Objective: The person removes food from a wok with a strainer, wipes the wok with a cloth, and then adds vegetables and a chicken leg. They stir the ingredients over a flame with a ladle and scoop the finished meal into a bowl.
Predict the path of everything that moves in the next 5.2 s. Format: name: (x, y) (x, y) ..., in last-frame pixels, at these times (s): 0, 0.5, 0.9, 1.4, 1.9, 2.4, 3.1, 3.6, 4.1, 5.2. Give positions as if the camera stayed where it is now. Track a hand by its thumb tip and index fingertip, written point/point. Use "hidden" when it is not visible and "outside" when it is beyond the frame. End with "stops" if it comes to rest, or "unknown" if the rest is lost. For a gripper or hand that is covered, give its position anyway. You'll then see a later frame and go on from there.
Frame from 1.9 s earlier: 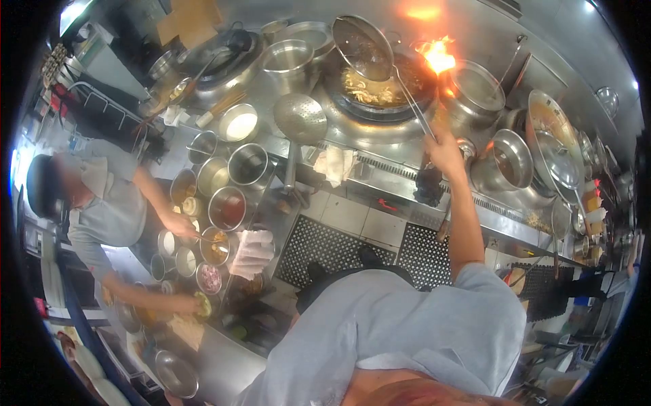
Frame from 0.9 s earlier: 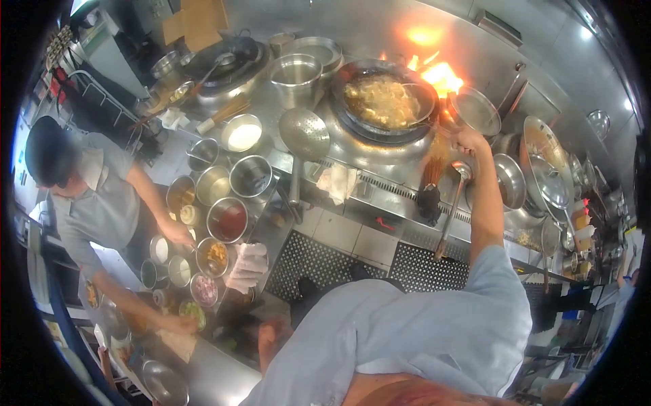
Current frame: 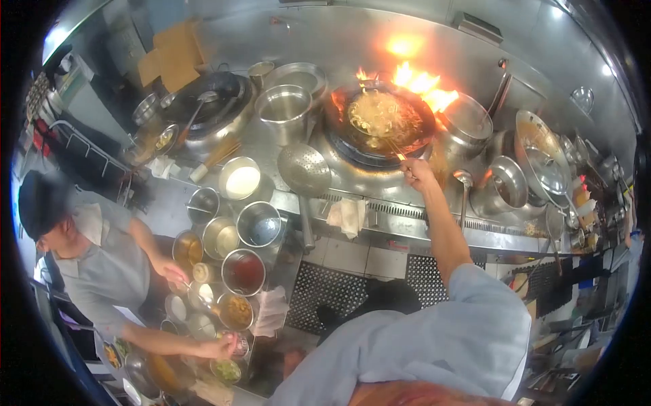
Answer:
wire mesh strainer: (374, 115) (381, 109) (382, 118) (363, 120) (344, 102) (304, 160) (409, 100) (374, 122) (347, 78) (288, 95)
perforated steel skimmer: (304, 170) (304, 170) (304, 170) (308, 172) (306, 154) (303, 171) (309, 172) stops
fried food strips: (376, 114) (387, 105) (385, 116) (367, 119) (346, 102) (304, 170) (304, 177) stops
left hand: (307, 333)/(303, 329) (318, 325)/(314, 325) (296, 249)/(306, 250) (318, 226)/(318, 228) (320, 203)/(320, 206) (315, 210)/(314, 213) (284, 239)/(303, 236) (403, 263)/(397, 245) (409, 260)/(403, 250) (308, 372)/(319, 377)
right hand: (404, 161)/(404, 161) (423, 156)/(419, 154) (433, 163)/(429, 163) (418, 174)/(413, 170) (414, 182)/(408, 170) (375, 225)/(371, 210) (455, 162)/(453, 149) (438, 162)/(434, 161) (400, 128)/(394, 126) (307, 141)/(305, 142)

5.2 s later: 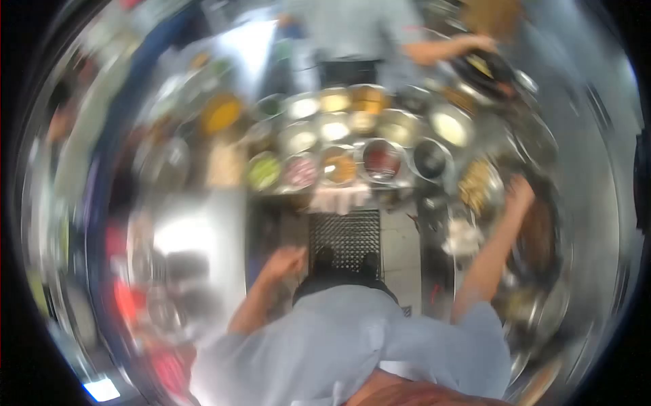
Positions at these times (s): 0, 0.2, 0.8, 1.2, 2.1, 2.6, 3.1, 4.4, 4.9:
perforated steel skimmer: (480, 187) (480, 187) (480, 187) (480, 187) (496, 189) (463, 206) (508, 214) (484, 179) (484, 179)
fried food strips: (474, 185) (474, 185) (474, 185) (474, 185) (491, 199) (442, 237) (439, 247) (173, 172) (195, 160)
steel mixing bowl: (165, 164) (165, 164) (165, 164) (162, 174) (368, 222) (440, 238) (444, 253) (170, 172) (196, 160)
left hand: (301, 256)/(298, 268) (325, 315)/(327, 292) (286, 192)/(294, 188) (169, 194)/(179, 195) (342, 251)/(344, 244) (421, 255)/(423, 251) (412, 268)/(417, 263) (186, 186)/(189, 182) (269, 264)/(278, 273)
right hand: (518, 176)/(516, 175) (515, 171)/(508, 166) (436, 197)/(409, 196) (450, 188)/(436, 184) (468, 272)/(467, 268) (444, 316)/(455, 310) (461, 319)/(469, 309) (421, 234)/(418, 237) (415, 258)/(415, 264)

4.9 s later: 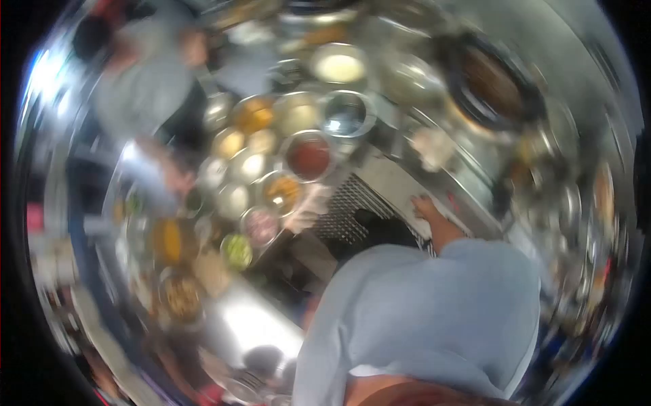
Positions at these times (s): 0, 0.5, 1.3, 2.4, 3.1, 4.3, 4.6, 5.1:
black wok: (490, 79) (490, 79) (490, 79) (490, 84) (494, 85) (469, 49) stops
white cloth: (431, 148) (431, 148) (396, 231) (476, 106) (489, 109) (478, 79) (477, 73) (476, 69)
long steel ladle: (536, 182) (536, 182) (536, 182) (535, 42) (512, 41) outside outside outside
left hand: (309, 311)/(322, 308) (326, 249)/(319, 243) (389, 232)/(394, 206) (481, 113)/(480, 105) (494, 105)/(493, 106) (474, 67)/(476, 70) (472, 61)/(474, 63) (469, 60)/(474, 59)
right hand: (412, 196)/(417, 198) (438, 144)/(449, 139) (399, 261)/(401, 231) (568, 111)/(568, 104) (558, 59)/(560, 62) (522, 7)/(524, 11) (516, 7)/(517, 10) (514, 5)/(515, 9)

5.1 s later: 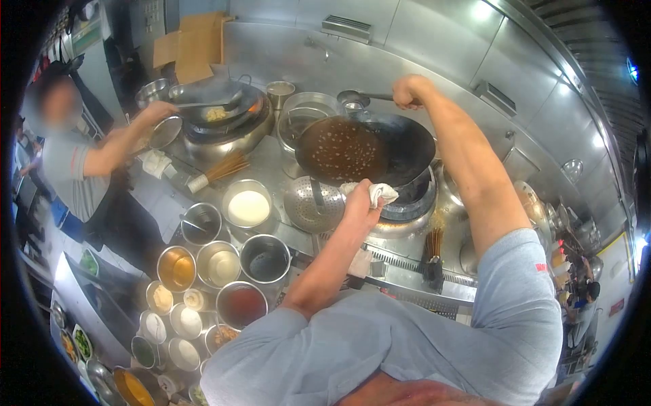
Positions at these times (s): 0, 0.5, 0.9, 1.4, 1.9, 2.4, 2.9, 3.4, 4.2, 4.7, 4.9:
black wok: (364, 150) (364, 148) (364, 147) (363, 146) (362, 144) (363, 141) (366, 136) (366, 128) (370, 108) (388, 103) (407, 137)
white cloth: (377, 193) (377, 191) (377, 188) (376, 186) (375, 183) (373, 178) (374, 174) (373, 164) (371, 147) (397, 165) (398, 193)
long steel ladle: (352, 100) (350, 100) (349, 99) (349, 99) (348, 97) (348, 96) (350, 93) (349, 88) (341, 67) (367, 52) (440, 76)
left hand: (369, 183)/(374, 183) (371, 182)/(372, 181) (370, 179)/(371, 179) (367, 176)/(369, 176) (367, 173)/(368, 174) (364, 169)/(366, 168) (362, 163)/(366, 163) (359, 153)/(370, 151) (357, 137)/(368, 135) (390, 154)/(402, 154) (394, 181)/(394, 183)
right hand: (407, 107)/(409, 111) (407, 105)/(407, 110) (405, 105)/(403, 109) (402, 104)/(403, 107) (402, 103)/(401, 108) (401, 102)/(401, 106) (403, 100)/(404, 104) (402, 96)/(405, 99) (389, 77)/(386, 80) (422, 73)/(419, 74) (482, 118)/(482, 122)

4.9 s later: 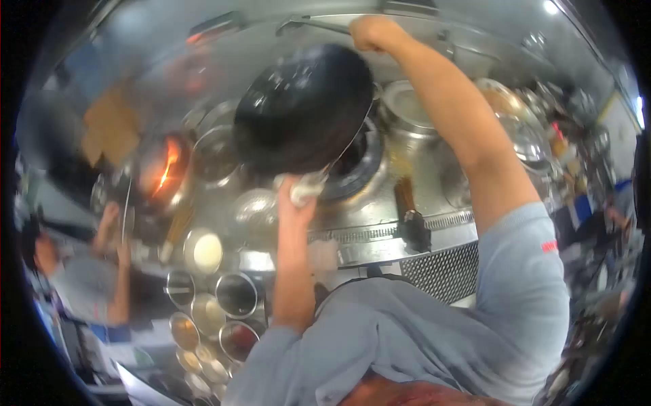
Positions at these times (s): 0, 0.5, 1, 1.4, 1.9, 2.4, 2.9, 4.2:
black wok: (303, 110) (328, 151) (320, 149) stops
white cloth: (305, 188) (318, 220) (332, 224) (430, 218) (429, 231) (430, 232) (430, 229) (341, 338)
long steel ladle: (290, 26) (433, 94) (415, 100) (432, 85) (432, 103) (437, 92) (420, 102) (387, 100)
bamboo wok brush: (410, 215) (410, 215) (410, 215) (410, 215) (412, 210) (416, 207) (421, 206) (420, 217)
left hand: (293, 178)/(295, 179) (317, 208)/(317, 209) (323, 214)/(329, 214) (435, 223)/(429, 207) (429, 239)/(429, 222) (429, 238)/(429, 222) (429, 235)/(428, 220) (347, 338)/(343, 331)
right hand: (367, 43)/(371, 46) (460, 127)/(463, 133) (448, 122)/(454, 126) (463, 147)/(463, 148) (473, 136)/(466, 136) (474, 147)/(472, 143) (467, 131)/(460, 133) (454, 137)/(440, 139)

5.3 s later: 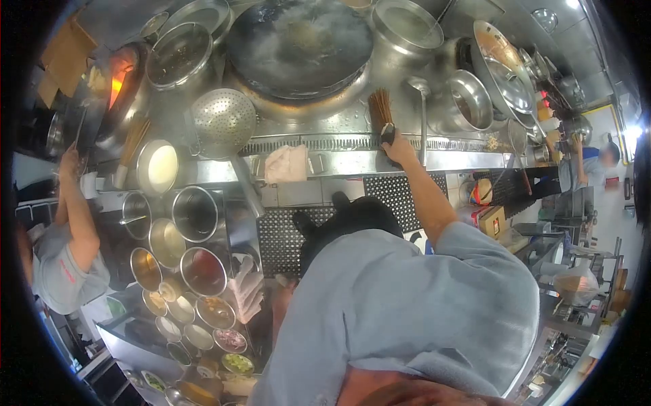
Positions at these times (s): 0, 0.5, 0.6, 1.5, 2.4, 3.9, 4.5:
black wok: (300, 46) (300, 46) (300, 46) (298, 44) (293, 45) (292, 53) (302, 30)
white cloth: hidden (292, 292) (295, 295) (297, 94) (294, 98) (273, 98) (271, 38)
bamboo wok brush: (386, 126) (400, 154) (414, 126) (268, 50) (310, 25) (349, 61) (426, 132)
left hand: (285, 277)/(282, 274) (290, 279)/(281, 281) (294, 279)/(289, 280) (287, 81)/(293, 88) (298, 88)/(292, 92) (287, 99)/(283, 97) (281, 39)/(248, 30)
right hand: (384, 143)/(399, 129) (409, 163)/(409, 160) (425, 141)/(421, 139) (301, 72)/(291, 56) (320, 40)/(316, 32) (371, 72)/(355, 60) (422, 149)/(417, 144)

